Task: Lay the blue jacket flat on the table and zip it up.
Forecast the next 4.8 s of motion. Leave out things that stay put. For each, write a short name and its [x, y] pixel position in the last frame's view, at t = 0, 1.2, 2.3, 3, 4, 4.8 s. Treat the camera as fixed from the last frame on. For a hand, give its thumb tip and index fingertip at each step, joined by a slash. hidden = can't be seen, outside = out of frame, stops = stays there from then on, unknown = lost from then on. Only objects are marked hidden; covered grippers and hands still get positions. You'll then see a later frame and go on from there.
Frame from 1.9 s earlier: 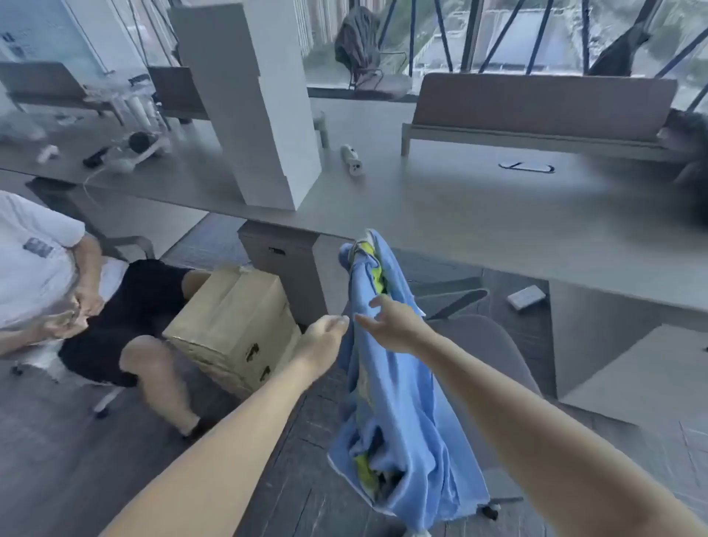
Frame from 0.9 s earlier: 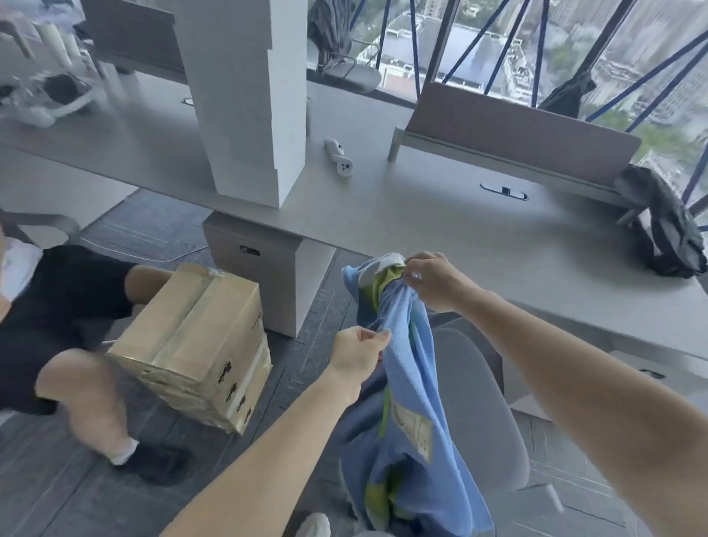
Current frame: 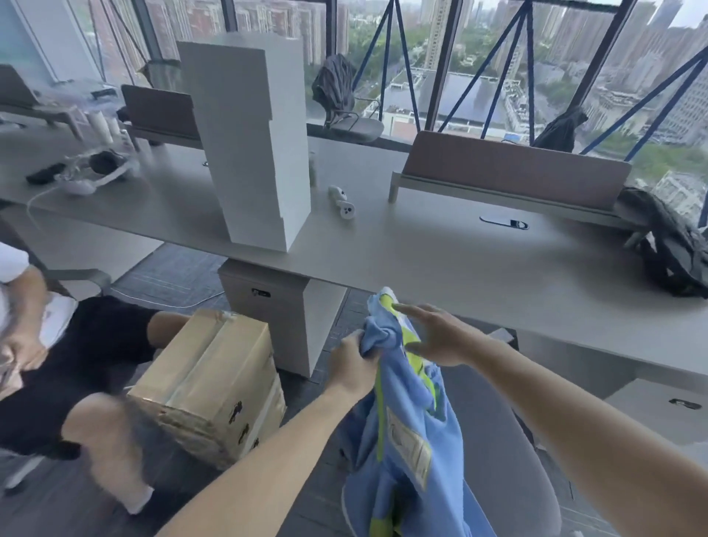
blue hooded zip jacket: [407, 432] [414, 349] [503, 318] outside outside outside
left hand: [377, 343]/[376, 348] [364, 241]/[372, 238] [594, 266]/[548, 266] outside outside outside/[701, 168]
right hand: [410, 348]/[393, 307] [476, 245]/[457, 262] [593, 229]/[595, 219] outside outside outside

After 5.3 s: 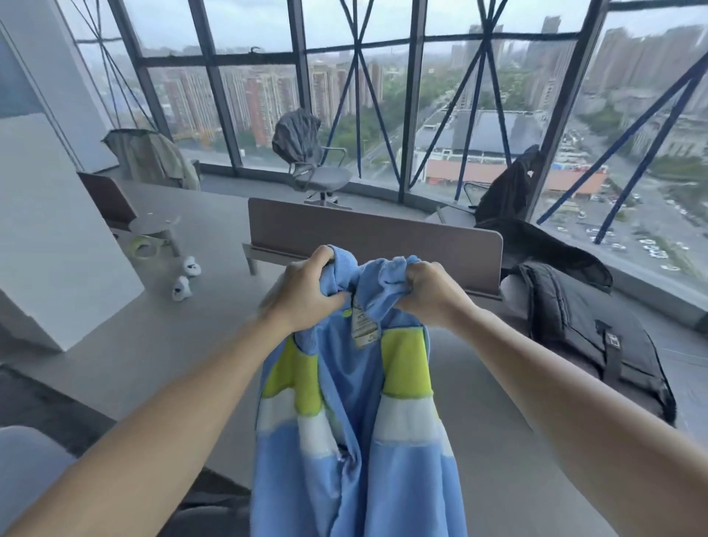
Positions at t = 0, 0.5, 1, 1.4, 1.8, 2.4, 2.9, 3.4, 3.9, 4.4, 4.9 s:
blue hooded zip jacket: [356, 415] [347, 386] [356, 388] [334, 372] [311, 379] [310, 402] [311, 389] [318, 391] [325, 378] [309, 371] [303, 378]
left hand: [344, 292]/[332, 265] [336, 287]/[320, 263] [318, 284]/[308, 264] [293, 270]/[295, 250] [290, 314]/[280, 294] [289, 392]/[281, 356] [307, 385]/[301, 353] [327, 403]/[315, 364] [393, 389]/[387, 396] [376, 376]/[376, 383] [400, 434]/[378, 405]
right hand: [398, 292]/[405, 293] [394, 288]/[405, 286] [428, 290]/[431, 287] [438, 297]/[433, 295] [381, 340]/[398, 327] [345, 407]/[369, 402] [357, 400]/[381, 378] [391, 403]/[409, 391] [424, 430]/[432, 431] [379, 430]/[386, 431] [510, 410]/[513, 403]

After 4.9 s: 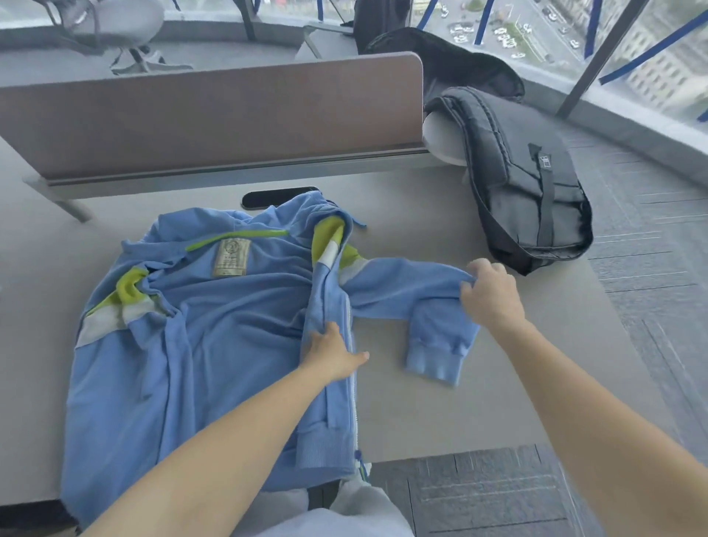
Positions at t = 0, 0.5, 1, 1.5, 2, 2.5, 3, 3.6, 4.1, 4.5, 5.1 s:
blue hooded zip jacket: [232, 349] [230, 344] [224, 352] [208, 360] [206, 376] [203, 379] [204, 374] [197, 368] [189, 369] [181, 380] [187, 372]
left hand: [370, 352]/[333, 328] [316, 355]/[317, 349] [215, 422]/[249, 396] [206, 471]/[205, 456] [217, 491]/[205, 481] [218, 521]/[220, 520] [198, 511]/[203, 516] [119, 477]/[71, 496] [54, 482]/[49, 484] [131, 455]/[84, 457] [93, 466]/[74, 469]
right hand: [473, 284]/[473, 273] [445, 339]/[446, 341] [277, 308]/[287, 301] [249, 298]/[260, 286] [243, 317]/[253, 317] [210, 306]/[213, 291] [211, 340]/[206, 315] [194, 388]/[201, 382] [147, 398]/[155, 378] [116, 391]/[104, 395] [87, 419]/[109, 392]

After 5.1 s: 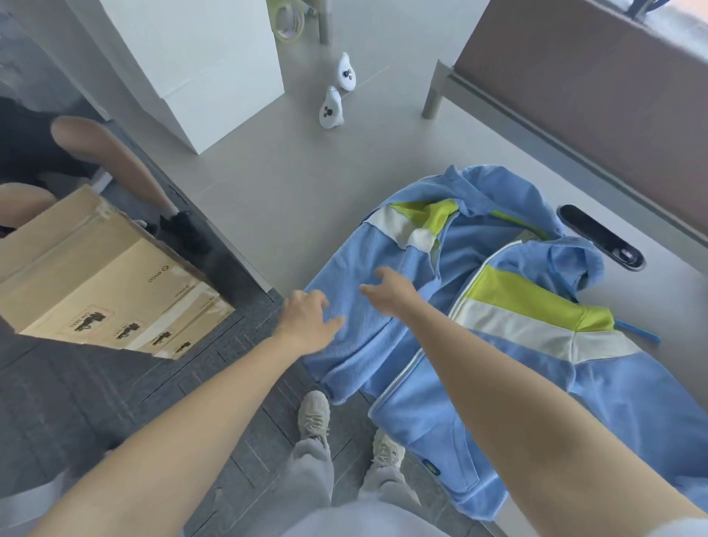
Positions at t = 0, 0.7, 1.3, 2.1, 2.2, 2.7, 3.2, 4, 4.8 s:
blue hooded zip jacket: [448, 321] [437, 328] [431, 323] [436, 301] [437, 302] [443, 316] [449, 310] [444, 325] [450, 340]
left hand: [344, 320]/[325, 304] [344, 336]/[352, 320] [341, 240]/[330, 241] [342, 319]/[379, 272] [357, 332]/[392, 287] [358, 288]/[354, 269] [379, 292]/[364, 285] [383, 331]/[379, 325] [379, 406]/[382, 403]
right hand: [363, 283]/[375, 273] [352, 263]/[371, 260] [402, 250]/[399, 248] [408, 169]/[411, 158] [433, 141]/[430, 139] [458, 251]/[513, 236] [477, 254]/[483, 248] [464, 299]/[460, 312] [438, 419]/[454, 392]

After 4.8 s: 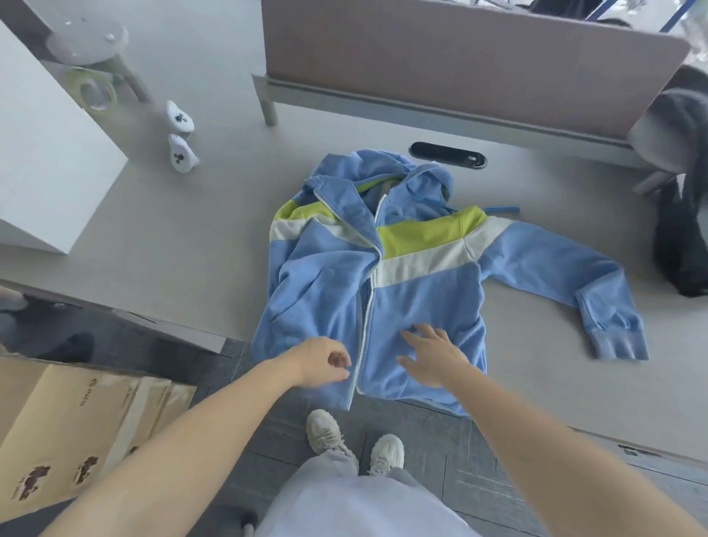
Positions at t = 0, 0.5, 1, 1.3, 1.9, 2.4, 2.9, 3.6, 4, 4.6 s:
blue hooded zip jacket: [374, 288] [374, 279] [378, 259] [388, 233] [382, 237] [380, 233] [375, 241] [364, 227] [376, 236] [370, 243]
left hand: [346, 372]/[348, 369] [322, 257]/[318, 243] [355, 247]/[353, 204] [367, 202]/[368, 167] [305, 302]/[314, 273] [339, 290]/[340, 294] [287, 325]/[266, 289] [144, 207]/[128, 187] [292, 318]/[300, 297] [268, 328]/[275, 327]
right hand: [398, 354]/[402, 328] [400, 266]/[400, 251] [395, 234]/[408, 217] [409, 197]/[420, 185] [369, 301]/[379, 284] [399, 316]/[397, 322] [381, 327]/[379, 318] [354, 297]/[350, 290] [376, 325]/[372, 318] [377, 324]/[372, 323]

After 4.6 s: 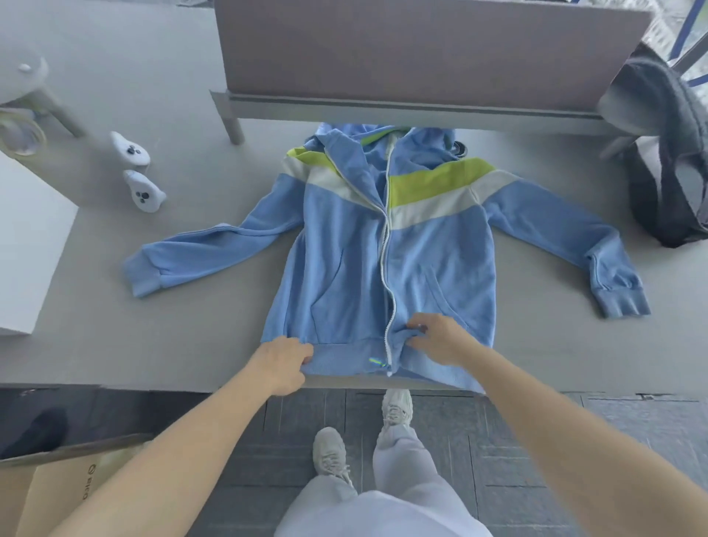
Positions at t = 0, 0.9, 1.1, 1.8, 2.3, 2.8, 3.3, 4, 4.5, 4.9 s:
blue hooded zip jacket: [385, 255] [377, 265] [377, 266] [380, 263] [388, 254] [386, 248] [388, 248] [392, 249] [407, 242] [407, 245]
left hand: [296, 366]/[303, 364] [295, 378]/[319, 355] [267, 388]/[295, 349] [353, 336]/[355, 317] [399, 290]/[387, 274] [380, 287]/[387, 269] [393, 278]/[392, 258] [400, 272]/[388, 255] [404, 276]/[412, 260] [411, 308]/[401, 319]
right hand: [412, 337]/[407, 338] [467, 400]/[453, 365] [482, 394]/[467, 365] [475, 399]/[471, 393] [481, 354]/[474, 343] [480, 285]/[488, 289] [488, 246]/[498, 248] [512, 198]/[515, 198] [508, 166]/[506, 167] [457, 212]/[458, 205]

